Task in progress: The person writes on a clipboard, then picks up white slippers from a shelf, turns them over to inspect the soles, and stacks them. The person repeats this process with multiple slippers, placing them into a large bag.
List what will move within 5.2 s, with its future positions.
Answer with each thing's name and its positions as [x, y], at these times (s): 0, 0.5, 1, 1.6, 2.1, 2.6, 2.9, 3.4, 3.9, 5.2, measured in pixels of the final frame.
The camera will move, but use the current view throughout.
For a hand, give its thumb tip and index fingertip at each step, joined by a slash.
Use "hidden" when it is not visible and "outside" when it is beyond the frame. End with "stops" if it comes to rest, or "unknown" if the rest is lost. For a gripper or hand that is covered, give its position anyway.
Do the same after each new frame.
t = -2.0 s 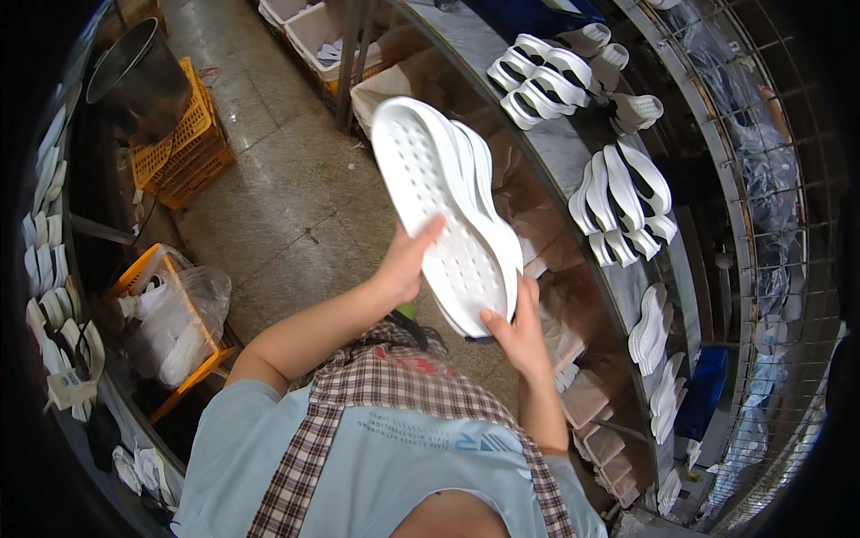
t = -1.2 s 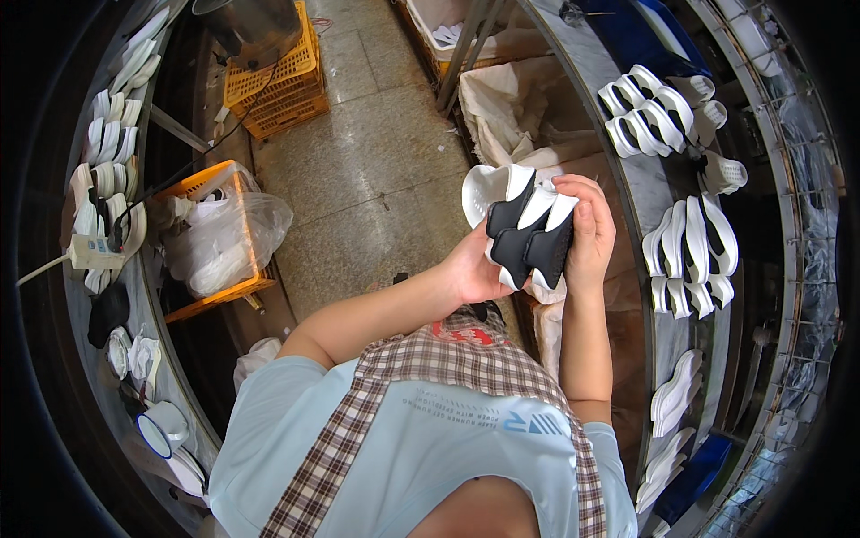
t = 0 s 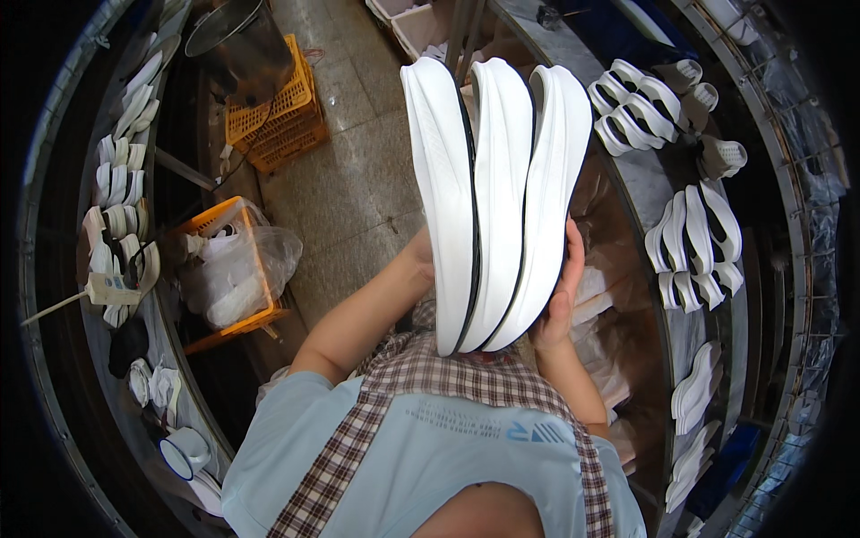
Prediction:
small stack of white shoe soles: [490, 202] [489, 196] [485, 193] [460, 197] [456, 199] [487, 209] [498, 228] [506, 226] [494, 229] [510, 221]
single white shoe sole: [548, 202] [554, 193] [552, 189] [537, 187] [534, 192] [565, 196] [571, 214] hidden hidden hidden
right hand: [562, 297]/[566, 217] [563, 288]/[565, 225] [529, 274]/[554, 235] [501, 277]/[536, 246] [498, 279]/[534, 248] [500, 266]/[533, 217] [511, 262]/[534, 222] [567, 254]/[562, 226] [555, 254]/[552, 234] [540, 295]/[565, 247]

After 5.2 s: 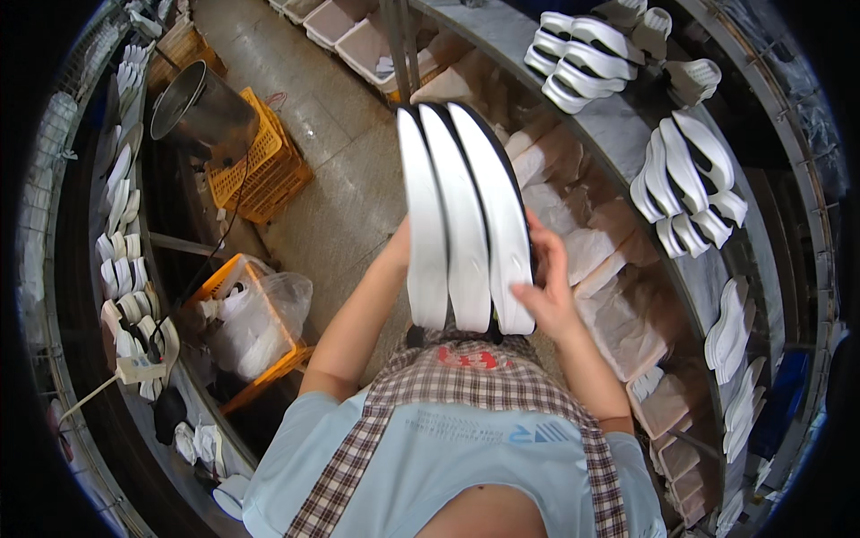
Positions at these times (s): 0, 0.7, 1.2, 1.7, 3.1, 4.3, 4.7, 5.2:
small stack of white shoe soles: [466, 218] [396, 227] [403, 221] [390, 222] [385, 223] [338, 233] [366, 222] [352, 242]
left hand: [456, 205]/[467, 194] [412, 202]/[443, 197] [406, 209]/[435, 202] [386, 221]/[416, 196] [375, 211]/[403, 204] [334, 216]/[370, 210] [381, 212]/[404, 184] [354, 230]/[392, 205]
right hand: [512, 285]/[526, 230] [436, 196]/[417, 182] [436, 197]/[415, 184] [433, 201]/[411, 190] [509, 248]/[492, 189] [552, 237]/[492, 206] [527, 252]/[494, 204] [439, 337]/[419, 274]

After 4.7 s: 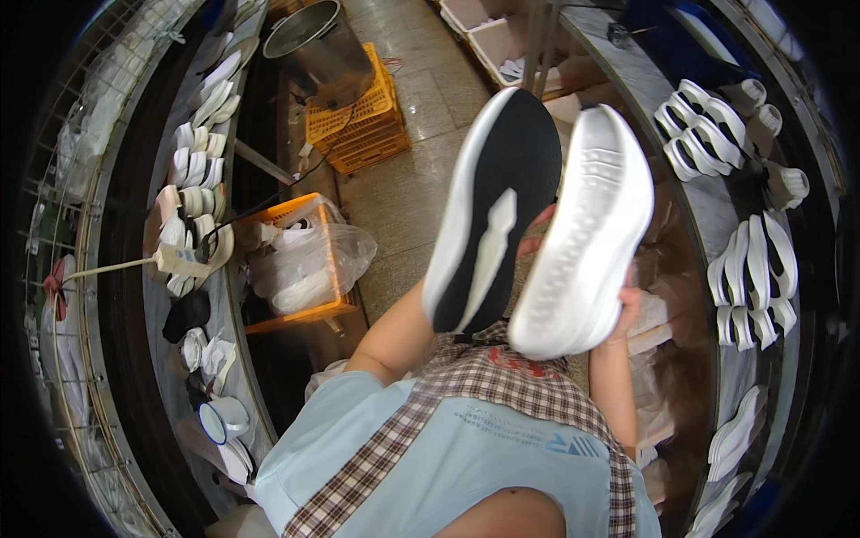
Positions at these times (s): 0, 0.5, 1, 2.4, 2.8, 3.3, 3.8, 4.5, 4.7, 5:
small stack of white shoe soles: [493, 208] [482, 222] [473, 217] [610, 274] [609, 276] [611, 276] [607, 276] stops
left hand: [515, 205]/[538, 188] [487, 211]/[529, 202] [493, 198]/[534, 190] [581, 235]/[578, 199] [585, 240]/[585, 201] [583, 230]/[579, 199] unknown
right hand: [622, 290]/[602, 237] [527, 339]/[535, 274] [527, 305]/[550, 229] unknown

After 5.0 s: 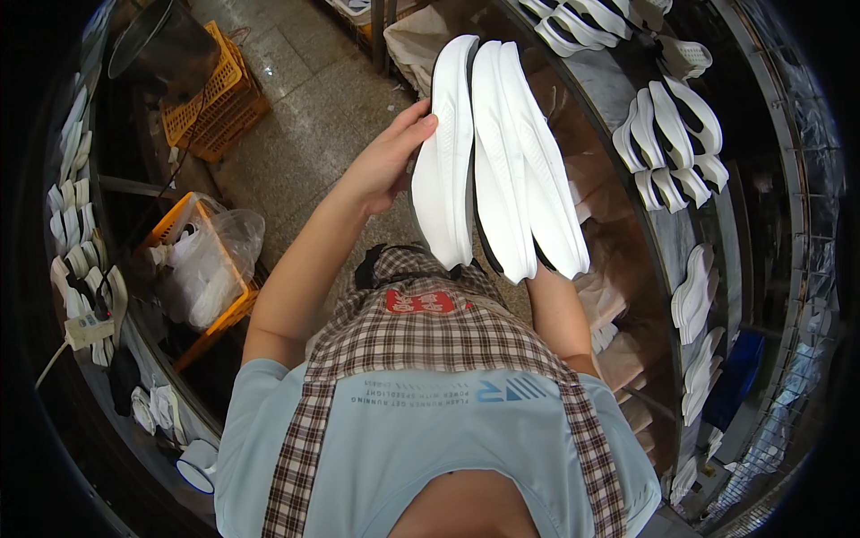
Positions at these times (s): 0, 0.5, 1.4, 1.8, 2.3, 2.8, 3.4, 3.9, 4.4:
small stack of white shoe soles: [493, 161] [500, 166] [429, 157] [439, 164] [467, 154] [530, 149] [597, 95] [600, 88] [645, 89]
single white shoe sole: [544, 168] [554, 169] [464, 172] [529, 178] [674, 252] [679, 230] stops
left hand: [438, 116]/[437, 108] [450, 119]/[445, 111] [432, 154]/[418, 141] [427, 142]/[445, 133] [451, 134]/[468, 143] [529, 125]/[518, 122] [604, 63]/[599, 77] [604, 66]/[580, 62] [707, 193]/[737, 156]
right hand: [544, 154]/[512, 128] [548, 153]/[520, 132] [492, 171]/[484, 141] [563, 217]/[556, 144] [685, 265]/[689, 262] [723, 179]/[707, 181] [714, 181]/[704, 173] [719, 189]/[690, 178] [690, 203]/[651, 195]

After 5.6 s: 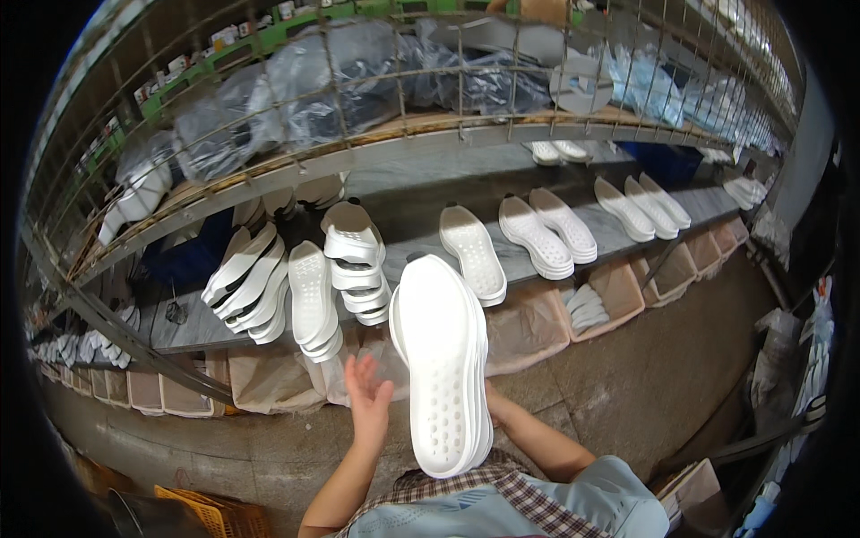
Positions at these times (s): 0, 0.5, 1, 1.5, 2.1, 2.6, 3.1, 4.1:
tall stack of white shoe soles: [441, 363] [377, 404] [330, 397] [303, 410] [302, 421] [319, 415] [372, 392] [359, 429]
left hand: [389, 383]/[372, 359] [368, 428]/[355, 410] [264, 441]/[258, 399] [236, 461]/[231, 417] [232, 469]/[225, 426] [244, 461]/[238, 422] [316, 445]/[292, 405] [328, 436]/[333, 419]
right hand: [446, 383]/[436, 374] [439, 393]/[422, 376] [400, 373]/[347, 366] [380, 368]/[329, 377] [365, 370]/[327, 369] [375, 363]/[336, 363] [440, 353]/[386, 364] [398, 387]/[385, 389]

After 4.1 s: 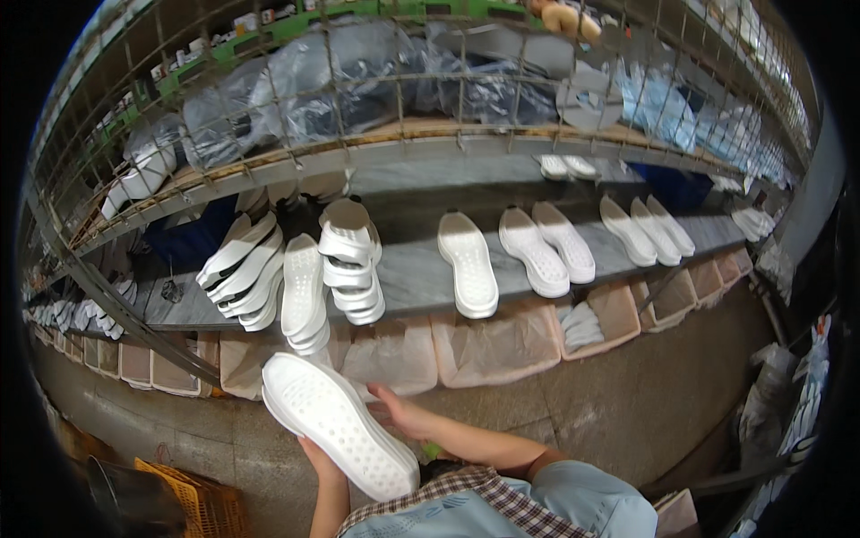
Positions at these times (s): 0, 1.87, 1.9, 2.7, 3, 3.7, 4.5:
tall stack of white shoe soles: [339, 425] [269, 476] [269, 476] [293, 455] [284, 460] [307, 441] [335, 436]
left hand: [306, 428]/[313, 413] [285, 461]/[299, 439] [286, 463]/[299, 441] [253, 473]/[274, 438] [246, 475]/[265, 442] [279, 443]/[298, 430] [311, 448]/[317, 431]
right hand: [380, 388]/[368, 388] [368, 362]/[311, 363] [367, 362]/[310, 362] [356, 413]/[325, 418] [368, 397]/[333, 407] [367, 474]/[345, 407] [380, 463]/[380, 403]

